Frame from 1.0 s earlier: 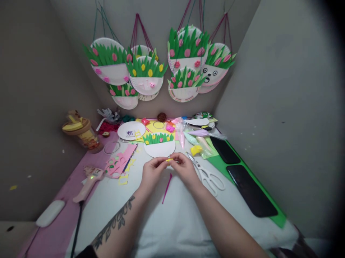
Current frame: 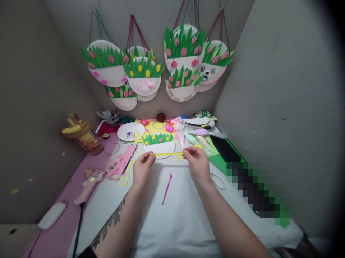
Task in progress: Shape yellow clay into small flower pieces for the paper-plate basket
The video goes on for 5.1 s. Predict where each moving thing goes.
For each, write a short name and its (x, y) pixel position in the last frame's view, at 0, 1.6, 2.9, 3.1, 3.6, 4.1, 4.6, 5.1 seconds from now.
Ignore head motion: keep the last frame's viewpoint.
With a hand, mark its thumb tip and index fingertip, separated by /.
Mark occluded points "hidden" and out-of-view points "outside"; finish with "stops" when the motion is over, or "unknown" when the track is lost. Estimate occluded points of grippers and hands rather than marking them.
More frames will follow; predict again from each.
small piece of yellow clay: (168, 153) (163, 159) hidden hidden (182, 160) (162, 159) stops
left hand: (154, 154)/(152, 153) (164, 160)/(163, 154) (137, 157)/(150, 147) (134, 157)/(151, 148) (151, 154)/(160, 150) (162, 160)/(164, 156) (163, 157)/(159, 148) (164, 158)/(166, 156)
right hand: (185, 151)/(187, 150) (170, 163)/(169, 153) (133, 192)/(135, 159) (150, 168)/(147, 155) (189, 145)/(180, 157) (183, 152)/(159, 150) (162, 162)/(159, 155) (163, 162)/(160, 154)

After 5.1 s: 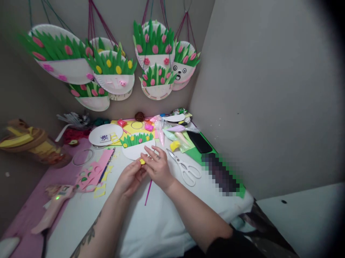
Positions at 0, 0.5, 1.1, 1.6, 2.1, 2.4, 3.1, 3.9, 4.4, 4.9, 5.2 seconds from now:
left hand: (142, 161)/(145, 158) (141, 162)/(145, 162) (142, 162)/(143, 161) (145, 162)/(150, 164) (142, 160)/(142, 154) (146, 163)/(145, 153) (144, 161)/(146, 155) (142, 163)/(140, 153) (143, 162)/(146, 160) (142, 163)/(142, 153) (142, 162)/(144, 155)
right hand: (143, 165)/(139, 157) (142, 166)/(139, 159) (141, 166)/(138, 155) (146, 163)/(140, 163) (144, 164)/(140, 160) (146, 160)/(144, 162) (147, 160)/(142, 159) (144, 164)/(140, 161) (141, 169)/(137, 155) (146, 165)/(141, 166) (142, 167)/(136, 159)

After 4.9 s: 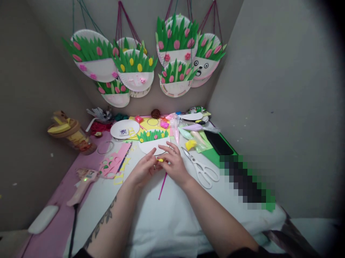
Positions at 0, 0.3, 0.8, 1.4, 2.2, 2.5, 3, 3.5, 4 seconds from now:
small piece of yellow clay: (161, 161) (157, 158) (160, 157) (157, 162) (154, 159) (161, 159) (154, 160) (160, 161) (154, 158)
left hand: (158, 157)/(157, 148) (158, 156)/(160, 150) (156, 160)/(154, 149) (158, 161)/(155, 150) (157, 157)/(159, 155) (158, 158)/(160, 150) (157, 158)/(159, 153) (161, 163)/(162, 149) (157, 158)/(158, 150)
right hand: (161, 159)/(157, 160) (157, 161)/(152, 153) (160, 159)/(156, 157) (156, 163)/(151, 156) (156, 164)/(153, 150) (160, 159)/(156, 158) (157, 164)/(154, 149) (164, 160)/(157, 162) (160, 160)/(155, 150)

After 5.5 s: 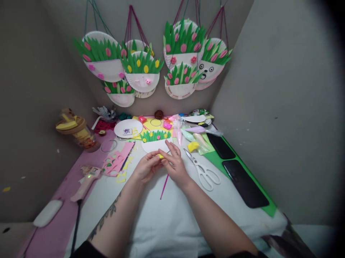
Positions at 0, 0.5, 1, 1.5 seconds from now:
small piece of yellow clay: (161, 156) (158, 162) (169, 160) (180, 158)
left hand: (161, 157)/(161, 153) (154, 148)/(164, 150) (144, 149)/(150, 154) (152, 147)/(164, 147)
right hand: (163, 159)/(158, 151) (160, 161)/(157, 159) (155, 167)/(155, 157) (175, 152)/(172, 158)

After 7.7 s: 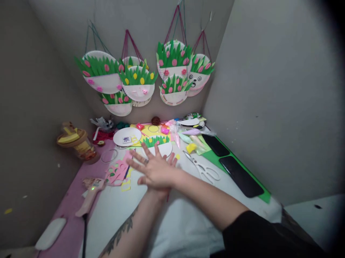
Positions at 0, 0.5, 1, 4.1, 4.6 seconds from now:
left hand: (145, 158)/(157, 148) (140, 160)/(145, 147) (147, 158)/(157, 147) unknown
right hand: (137, 187)/(127, 166) (137, 197)/(127, 168) (140, 183)/(133, 158) (138, 199)/(124, 167) (134, 196)/(123, 164)

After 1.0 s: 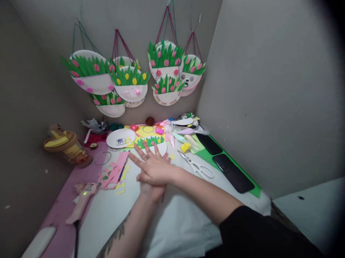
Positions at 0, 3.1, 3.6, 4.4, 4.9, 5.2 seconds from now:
right hand: (134, 185)/(126, 160) (132, 201)/(117, 170) (127, 199)/(115, 166) (132, 199)/(122, 164) (129, 197)/(118, 163) (134, 199)/(122, 165)

